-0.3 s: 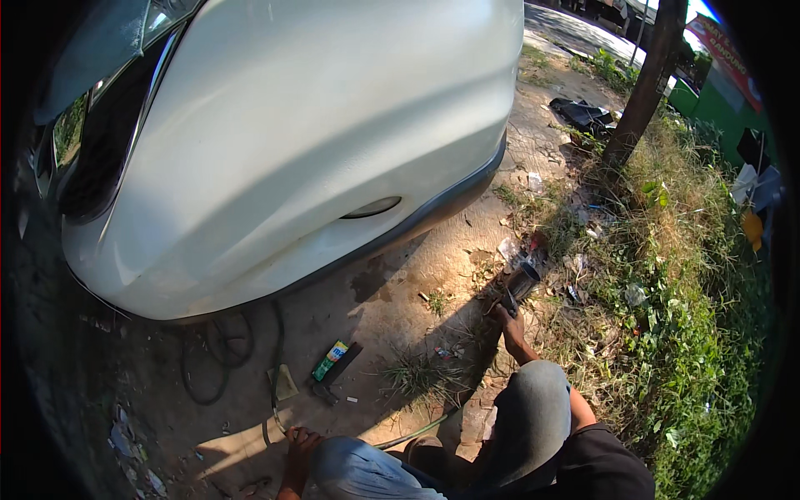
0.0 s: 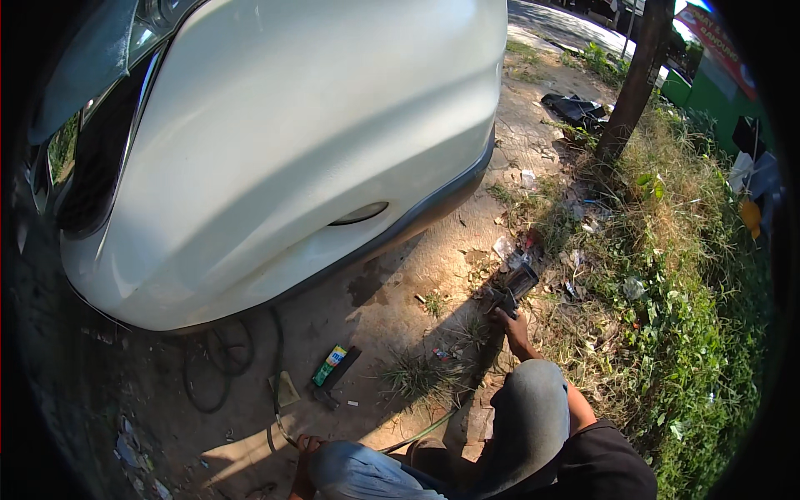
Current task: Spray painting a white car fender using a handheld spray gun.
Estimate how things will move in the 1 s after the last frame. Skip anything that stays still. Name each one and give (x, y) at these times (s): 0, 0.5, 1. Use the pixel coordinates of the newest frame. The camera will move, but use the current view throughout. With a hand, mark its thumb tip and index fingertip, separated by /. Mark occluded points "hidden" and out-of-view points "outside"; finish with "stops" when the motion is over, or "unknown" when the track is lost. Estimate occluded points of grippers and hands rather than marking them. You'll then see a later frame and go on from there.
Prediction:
left hand: (327, 456)/(331, 445) (332, 456)/(334, 443) (322, 418)/(333, 412)
right hand: (497, 310)/(497, 310) (507, 312)/(509, 308) (518, 324)/(527, 315)

